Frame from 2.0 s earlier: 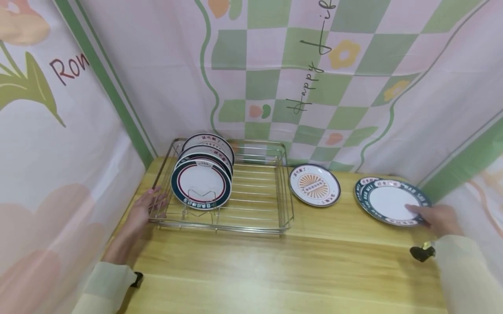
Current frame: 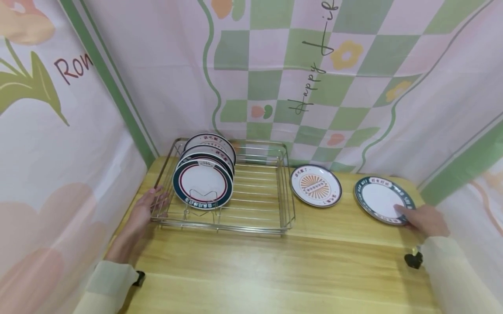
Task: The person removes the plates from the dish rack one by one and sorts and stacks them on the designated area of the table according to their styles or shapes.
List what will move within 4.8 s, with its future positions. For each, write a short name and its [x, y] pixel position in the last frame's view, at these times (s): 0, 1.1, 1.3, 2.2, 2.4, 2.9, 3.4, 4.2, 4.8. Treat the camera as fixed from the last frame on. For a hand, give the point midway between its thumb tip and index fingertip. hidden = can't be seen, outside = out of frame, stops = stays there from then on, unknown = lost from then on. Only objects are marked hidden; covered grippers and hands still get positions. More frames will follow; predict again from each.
right hand: [418, 215] [378, 165] [356, 156] [267, 146] [251, 150] [226, 163] [218, 170] [216, 177] [217, 177]

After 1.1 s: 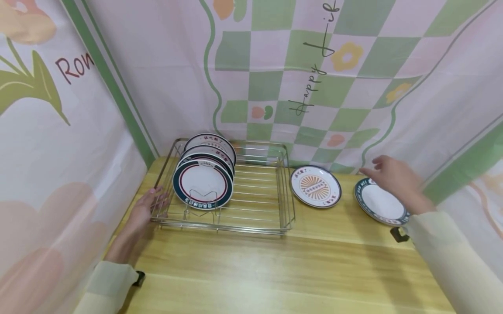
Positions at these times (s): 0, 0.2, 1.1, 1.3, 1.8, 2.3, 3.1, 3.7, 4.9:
teal-rimmed plate with red ring: [203, 183] [203, 183] [203, 183] [203, 183] [203, 183] [202, 184] [201, 186] [202, 185] [230, 158]
right hand: [378, 166] [356, 157] [268, 146] [251, 151] [226, 163] [218, 170] [217, 177] [218, 177] [247, 149]

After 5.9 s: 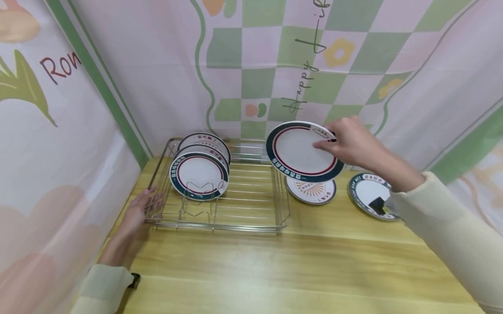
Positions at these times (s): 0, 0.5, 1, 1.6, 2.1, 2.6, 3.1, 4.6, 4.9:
teal-rimmed plate with red ring: [305, 152] [337, 177] [354, 209] [349, 234] [344, 238] [344, 240] [342, 241] stops
right hand: [329, 148] [362, 174] [386, 207] [377, 231] [371, 233] [371, 237] [370, 239] [355, 200] [330, 182]

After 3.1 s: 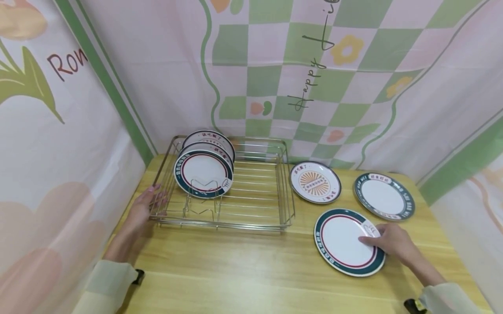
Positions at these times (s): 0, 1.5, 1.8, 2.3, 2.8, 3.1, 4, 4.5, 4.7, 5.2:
right hand: [376, 240] [361, 200] [336, 182] [293, 161] [258, 153] [243, 153] [214, 156] stops

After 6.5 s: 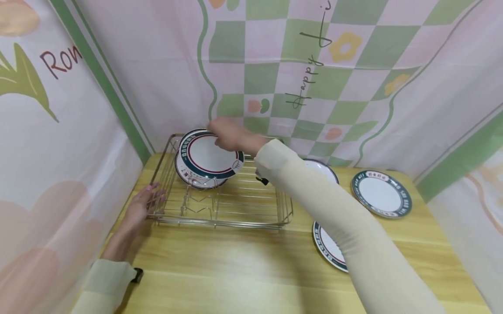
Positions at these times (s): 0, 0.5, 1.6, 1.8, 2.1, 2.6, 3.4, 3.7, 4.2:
teal-rimmed plate with red ring: [211, 154] [229, 147] [299, 147] [316, 154] [339, 164] [366, 191] [371, 232] [367, 235] [362, 236]
right hand: [224, 139] [244, 135] [318, 135] [333, 142] [354, 151] [382, 180] [394, 221] [392, 227] [386, 228]

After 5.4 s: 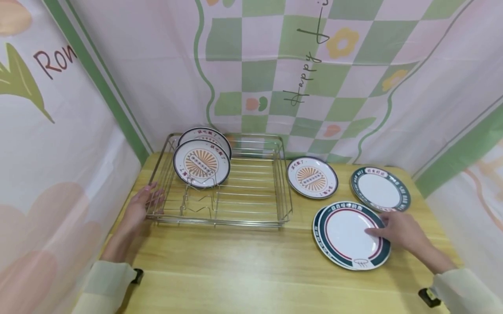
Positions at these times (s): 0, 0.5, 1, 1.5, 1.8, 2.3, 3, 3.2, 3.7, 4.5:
teal-rimmed plate with red ring: [354, 235] [351, 238] [349, 238] [345, 240] stops
right hand: [385, 232] [380, 235] [378, 233] [378, 225] [374, 218] [362, 206] [329, 181] [314, 175] [276, 162] [230, 148]

